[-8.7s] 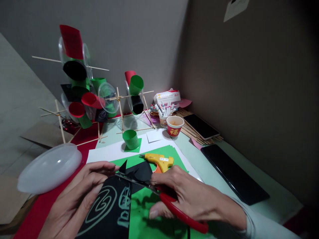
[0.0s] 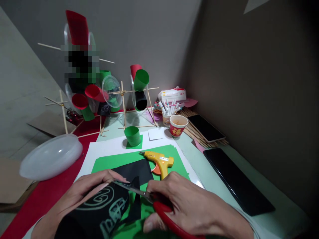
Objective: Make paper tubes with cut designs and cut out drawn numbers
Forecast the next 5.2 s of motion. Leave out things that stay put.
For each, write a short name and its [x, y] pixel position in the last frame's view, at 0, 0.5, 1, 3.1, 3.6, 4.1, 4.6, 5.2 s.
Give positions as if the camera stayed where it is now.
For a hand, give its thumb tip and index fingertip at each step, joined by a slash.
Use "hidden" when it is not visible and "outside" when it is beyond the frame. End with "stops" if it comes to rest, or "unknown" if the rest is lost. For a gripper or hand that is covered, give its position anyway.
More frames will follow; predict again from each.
black paper tube with green drawings: [100, 212] [103, 210] [87, 151] [140, 190] [159, 161] [155, 169] [133, 178] [139, 207]
red-handled scissors: [157, 204] [159, 193] [162, 178] hidden [162, 200] [162, 200] hidden hidden
black paper scrap: [135, 202] [135, 201] [118, 165] hidden hidden hidden hidden hidden
left hand: [113, 183]/[120, 179] [109, 180]/[118, 182] [89, 156]/[93, 153] [128, 177]/[127, 174] unknown
right hand: [138, 234]/[162, 210] [145, 198]/[163, 202] [148, 191]/[167, 183] [163, 199]/[156, 196] [180, 144]/[186, 170] [176, 146]/[189, 174] [157, 165]/[168, 217] [146, 194]/[147, 179]

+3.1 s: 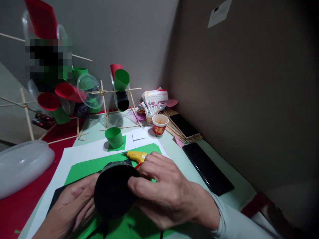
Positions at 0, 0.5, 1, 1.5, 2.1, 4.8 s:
black paper tube with green drawings: [117, 190] [133, 159] [130, 167] [107, 179] [115, 207] hidden
red-handled scissors: hidden [138, 196] [138, 196] hidden hidden [127, 195]
right hand: [138, 194]/[132, 193] [152, 141]/[161, 165] [150, 143]/[164, 168] [133, 162]/[143, 211] [119, 192]/[122, 178] [145, 173]/[152, 174]

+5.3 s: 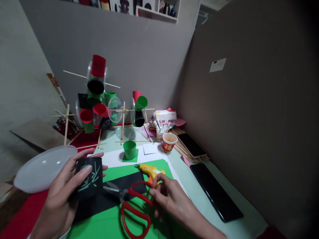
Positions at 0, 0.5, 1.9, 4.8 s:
black paper tube with green drawings: [88, 178] [95, 184] [103, 189] [113, 193]
red-handled scissors: [131, 199] [143, 187] stops
yellow hot glue gun: [152, 173] [150, 173] [158, 152] [139, 191]
left hand: [95, 161]/[93, 150] [99, 164]/[104, 154] [110, 170]/[112, 157] [123, 174]/[118, 168]
right hand: [147, 187]/[153, 190] [151, 182]/[157, 180] [159, 165]/[159, 166] [144, 204]/[142, 193]

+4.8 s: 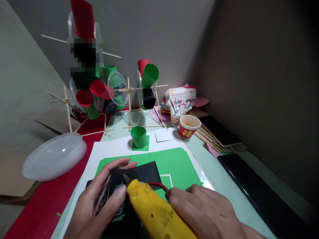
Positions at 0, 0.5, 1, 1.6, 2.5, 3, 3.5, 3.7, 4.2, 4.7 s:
black paper tube with green drawings: [117, 199] [118, 200] [119, 200] [119, 201] [116, 197] [115, 191] [113, 185] [111, 191] [101, 210] [107, 183]
yellow hot glue gun: [155, 211] hidden hidden [153, 212] [157, 210] [159, 210] [181, 149] [179, 153] [178, 155] [181, 161]
left hand: [128, 176]/[124, 162] [128, 175]/[124, 162] [128, 175]/[124, 162] [129, 175]/[124, 161] [122, 168]/[120, 157] unknown

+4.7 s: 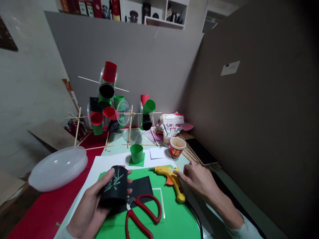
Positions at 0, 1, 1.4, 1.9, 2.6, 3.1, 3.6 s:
black paper tube with green drawings: [114, 187] [157, 152] [154, 155] [153, 153] [115, 140] [107, 148] [107, 147]
left hand: [117, 171]/[123, 168] [133, 184]/[134, 179] [136, 184]/[137, 183] [138, 184]/[139, 184] [144, 199]/[148, 201] [141, 199]/[148, 195] [142, 200]/[149, 204]
right hand: [174, 170]/[184, 180] [161, 151]/[162, 146] [158, 150]/[159, 145] [152, 161]/[152, 156] [117, 143]/[118, 138] [107, 152]/[107, 147] [131, 146]/[131, 140]

